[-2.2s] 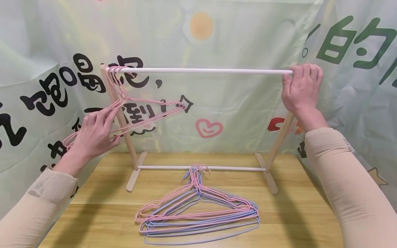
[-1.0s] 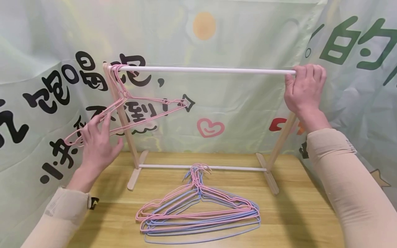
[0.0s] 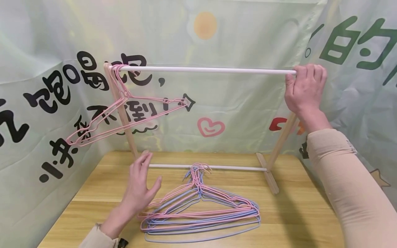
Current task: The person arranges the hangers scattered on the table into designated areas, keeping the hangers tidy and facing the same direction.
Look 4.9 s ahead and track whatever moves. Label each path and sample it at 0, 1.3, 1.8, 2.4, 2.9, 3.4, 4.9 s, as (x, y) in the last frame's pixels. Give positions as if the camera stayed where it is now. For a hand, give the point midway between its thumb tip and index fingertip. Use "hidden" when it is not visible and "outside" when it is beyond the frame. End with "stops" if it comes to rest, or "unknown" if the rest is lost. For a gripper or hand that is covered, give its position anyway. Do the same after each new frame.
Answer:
pink wire hanger: (198, 201) (198, 201) (197, 200) (198, 200) (200, 199) (197, 189) (162, 128)
left hand: (158, 166) (190, 217) (190, 215) (190, 213) (189, 208) (184, 195) (146, 138)

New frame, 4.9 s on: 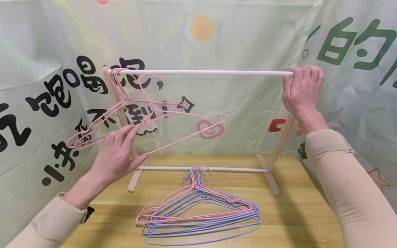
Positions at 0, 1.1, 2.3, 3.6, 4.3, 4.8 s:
pink wire hanger: (160, 131) (132, 111) (128, 118) stops
left hand: (145, 140) (126, 119) (120, 127) (126, 138) (159, 169) (177, 192)

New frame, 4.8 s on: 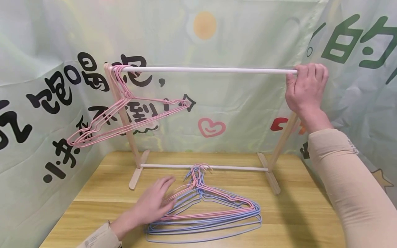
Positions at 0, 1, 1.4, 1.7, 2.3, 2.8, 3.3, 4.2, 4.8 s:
pink wire hanger: (198, 202) (198, 202) (198, 201) (198, 199) (196, 193) (189, 178) (177, 159) (156, 131) (138, 108)
left hand: (179, 190) (184, 205) (184, 204) (184, 203) (181, 200) (173, 185) (161, 169) (139, 141) (127, 118)

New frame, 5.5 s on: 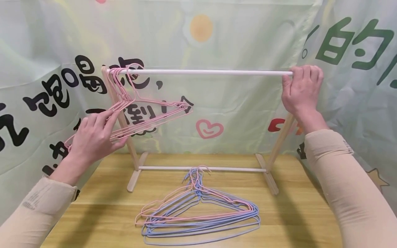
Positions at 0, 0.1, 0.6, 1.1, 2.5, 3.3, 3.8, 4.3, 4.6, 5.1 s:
left hand: (125, 123) (125, 123) (122, 125) (117, 125) (139, 155) (176, 191) (183, 205) stops

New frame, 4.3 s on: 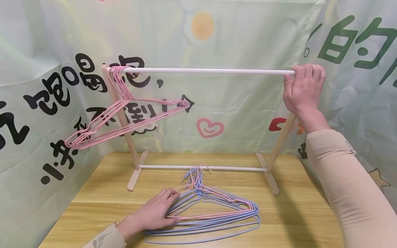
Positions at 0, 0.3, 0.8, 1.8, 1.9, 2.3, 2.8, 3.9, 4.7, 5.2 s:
pink wire hanger: (197, 203) (197, 203) (197, 202) (190, 183) (188, 180) (179, 164) (168, 144) (140, 108) (131, 117) (129, 117)
left hand: (183, 207) (183, 208) (182, 206) (175, 192) (173, 189) (165, 173) (153, 154) (131, 117) (125, 122) (121, 124)

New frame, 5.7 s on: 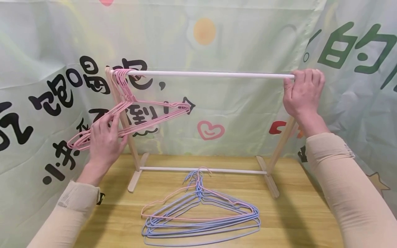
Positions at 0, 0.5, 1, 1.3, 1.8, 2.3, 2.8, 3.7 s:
left hand: (124, 124) (126, 124) (137, 142) (148, 154) (164, 171) (178, 187) (184, 202) (182, 205)

